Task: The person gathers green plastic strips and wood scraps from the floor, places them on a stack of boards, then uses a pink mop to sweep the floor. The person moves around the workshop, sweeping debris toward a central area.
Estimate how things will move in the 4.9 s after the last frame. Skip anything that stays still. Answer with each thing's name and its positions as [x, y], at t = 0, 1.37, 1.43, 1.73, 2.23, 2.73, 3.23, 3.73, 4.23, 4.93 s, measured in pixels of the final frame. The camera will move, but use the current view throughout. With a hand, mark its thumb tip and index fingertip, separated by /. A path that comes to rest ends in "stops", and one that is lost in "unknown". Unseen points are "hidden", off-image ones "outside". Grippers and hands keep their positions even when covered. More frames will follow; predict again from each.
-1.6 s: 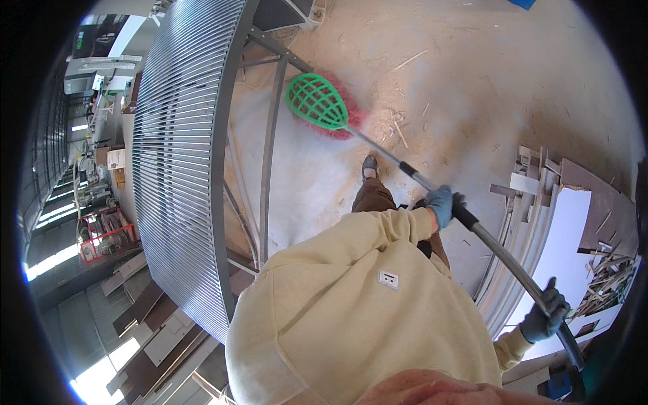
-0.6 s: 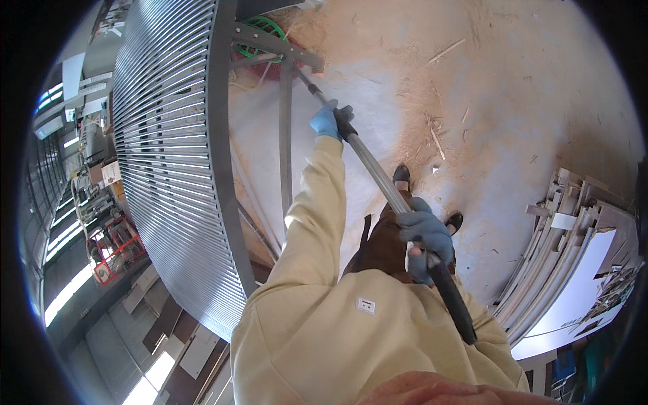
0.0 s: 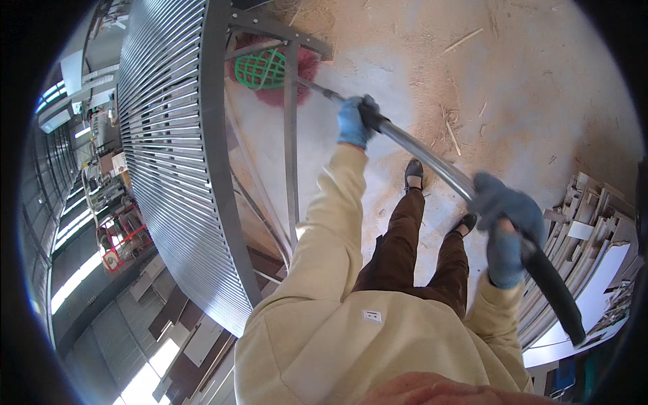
pink mop with green frame and metal handle: [331, 95] [469, 226] [466, 225] [387, 200] [467, 241] [538, 303] [475, 330] [575, 279] [551, 91] hidden
left hand: [357, 97]/[360, 97] [511, 224]/[517, 225] [516, 236]/[522, 235] [411, 178]/[414, 179] [486, 227]/[485, 225] [557, 325]/[553, 318] [476, 258]/[484, 261] [561, 219]/[561, 220] [494, 75]/[490, 74] unknown

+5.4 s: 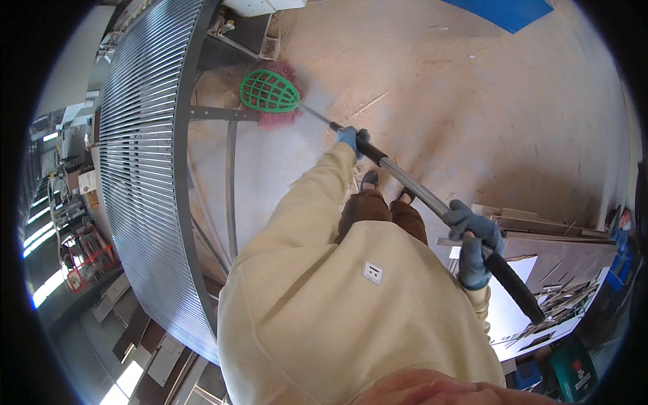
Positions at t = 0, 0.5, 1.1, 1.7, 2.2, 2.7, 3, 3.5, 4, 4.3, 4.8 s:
pink mop with green frame and metal handle: [336, 128] [441, 138] [362, 70] [443, 110] [387, 94] [463, 74] [468, 46] outside outside outside outside
left hand: [353, 127]/[354, 129] [462, 161]/[462, 160] [367, 86]/[368, 93] [480, 157]/[477, 159] [406, 117]/[409, 119] [468, 113]/[466, 114] [465, 83]/[464, 84] [410, 25]/[411, 27] outside outside outside
right hand: [475, 234]/[468, 231] [543, 353]/[534, 352] [423, 172]/[428, 165] [538, 349]/[533, 348] [491, 231]/[493, 227] [560, 250]/[558, 253] [568, 173]/[569, 180] [510, 63]/[516, 66] outside outside outside

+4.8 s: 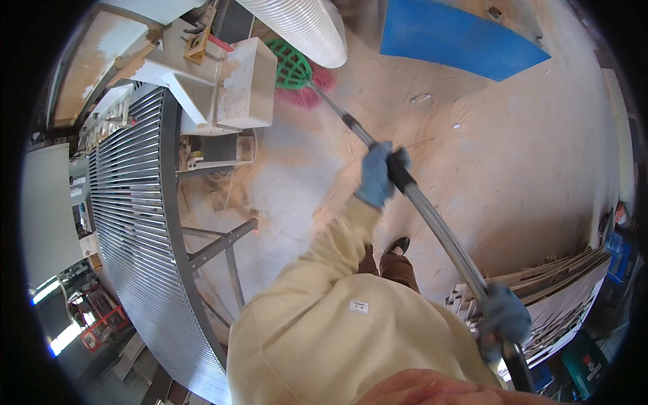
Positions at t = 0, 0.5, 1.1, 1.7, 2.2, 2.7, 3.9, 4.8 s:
pink mop with green frame and metal handle: [349, 120] [314, 86] [384, 153] [421, 214] [462, 281] [423, 277] [490, 250] [373, 194]
left hand: [390, 146]/[392, 149] [328, 97]/[332, 103] [415, 174]/[418, 176] [443, 219]/[444, 223] [504, 310]/[504, 311] [438, 245]/[440, 246] [499, 258]/[499, 261] [375, 181]/[375, 180]
right hand: [484, 338]/[493, 332] [358, 180]/[358, 176] [494, 358]/[501, 353] [515, 375]/[518, 366] [553, 395]/[549, 392] [527, 378]/[531, 369] outside/[519, 402] [512, 314]/[517, 311]

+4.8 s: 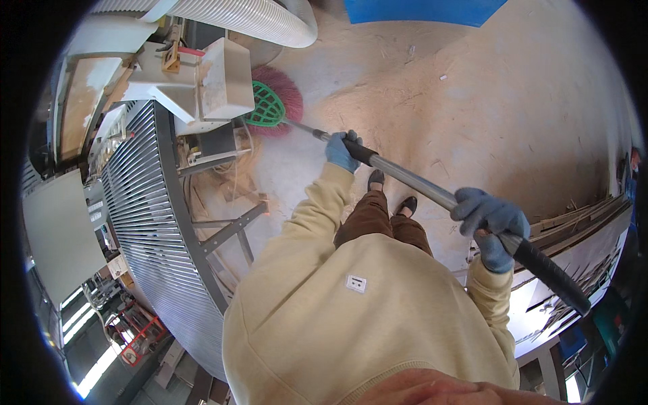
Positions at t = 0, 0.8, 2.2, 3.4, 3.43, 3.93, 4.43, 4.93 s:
pink mop with green frame and metal handle: [320, 135] [298, 78] [428, 132] outside [340, 1] [414, 73] [371, 14] [337, 2]
left hand: [345, 133]/[346, 133] [317, 88]/[317, 90] [431, 138]/[430, 139] [340, 25]/[338, 31] [343, 29]/[341, 35] [432, 105]/[434, 108] [387, 38]/[387, 43] [351, 29]/[346, 32]
right hand: [483, 232]/[493, 230] [355, 156]/[362, 152] [526, 299]/[533, 297] [376, 31]/[380, 27] [379, 34]/[383, 31] [552, 247]/[551, 261] [505, 177]/[506, 175] [368, 39]/[367, 29]

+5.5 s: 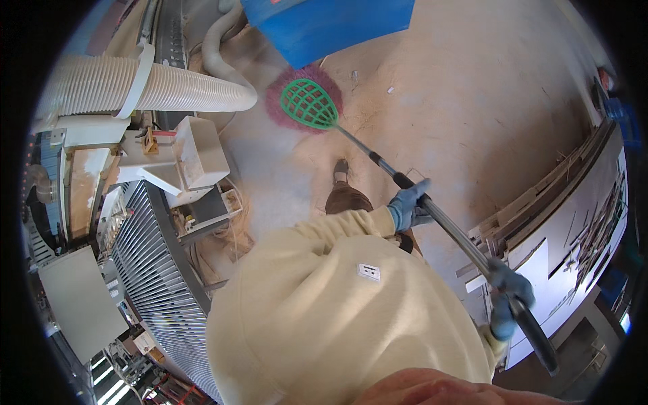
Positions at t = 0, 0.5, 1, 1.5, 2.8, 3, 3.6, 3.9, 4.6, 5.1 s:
pink mop with green frame and metal handle: [376, 158] [384, 185] [300, 166] [347, 155] [247, 37] [256, 44] [283, 62] [343, 103] [422, 119] [467, 108]
left hand: [417, 173]/[424, 184] [411, 187]/[413, 190] [328, 162]/[330, 163] [385, 163]/[389, 164] [283, 51]/[287, 54] [299, 65]/[300, 65] [302, 85]/[302, 90] [352, 127]/[357, 132] [425, 154]/[428, 156] [465, 142]/[463, 144]
right hand: [495, 290]/[501, 288] [541, 327]/[547, 325] [468, 235]/[481, 230] [570, 276]/[571, 264] [264, 27]/[264, 22] outside [318, 81]/[322, 79] [433, 173]/[438, 171] [542, 251]/[538, 258] [526, 261]/[518, 268]

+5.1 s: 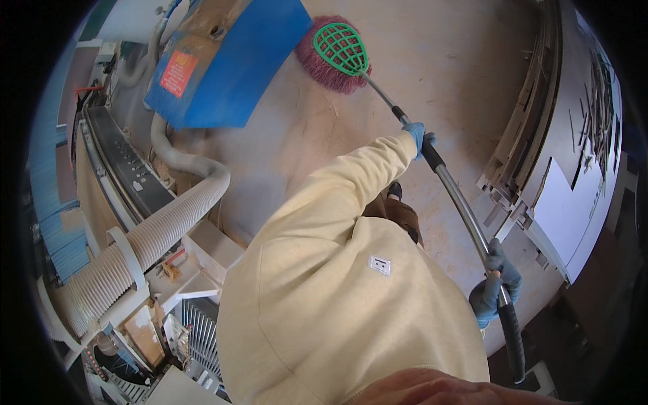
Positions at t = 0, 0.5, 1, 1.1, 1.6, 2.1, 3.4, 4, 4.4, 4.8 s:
pink mop with green frame and metal handle: [399, 113] [418, 108] [374, 126] [369, 107] [390, 61] [423, 148] [225, 246] [237, 248] [254, 267] [217, 251]
left hand: [422, 128]/[422, 128] [449, 134]/[449, 133] [398, 136]/[400, 136] [392, 120]/[394, 121] [417, 81]/[421, 84] [474, 157]/[479, 161] [256, 197]/[261, 193] [277, 203]/[282, 196] [288, 217]/[291, 212] [244, 209]/[248, 206]
right hand: [496, 295]/[493, 296] [537, 318]/[535, 318] [533, 281]/[535, 281] [519, 265]/[521, 270] [487, 228]/[496, 231] [590, 370]/[588, 364] [311, 316]/[319, 314] [354, 371]/[370, 362] [293, 338]/[308, 328] [221, 286]/[233, 277]

